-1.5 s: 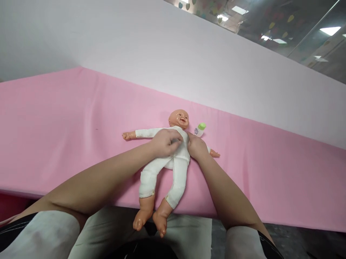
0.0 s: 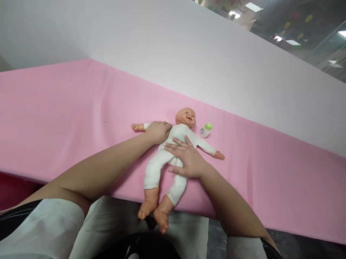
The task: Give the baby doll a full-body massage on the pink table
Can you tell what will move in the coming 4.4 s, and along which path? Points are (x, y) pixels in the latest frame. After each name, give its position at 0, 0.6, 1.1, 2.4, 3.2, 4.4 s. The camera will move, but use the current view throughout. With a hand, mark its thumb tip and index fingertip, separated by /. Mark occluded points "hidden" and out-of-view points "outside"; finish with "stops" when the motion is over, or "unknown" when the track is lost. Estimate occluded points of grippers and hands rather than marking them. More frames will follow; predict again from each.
left hand: (169, 130)/(172, 129) (171, 132)/(175, 130) (188, 168)/(198, 165) (174, 129)/(176, 129) (189, 170)/(199, 165) (176, 129)/(178, 126)
right hand: (166, 173)/(162, 149) (193, 137)/(191, 131) (196, 140)/(191, 142) (176, 150)/(174, 137) (196, 140)/(191, 138) (173, 153)/(171, 139)

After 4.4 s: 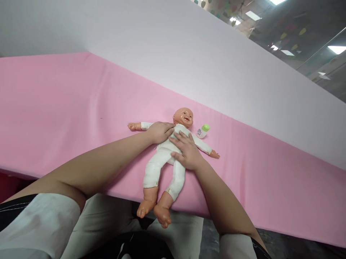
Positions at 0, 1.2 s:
left hand: (174, 129)/(176, 126) (147, 118)/(140, 113)
right hand: (170, 153)/(169, 138) (209, 151)/(213, 147)

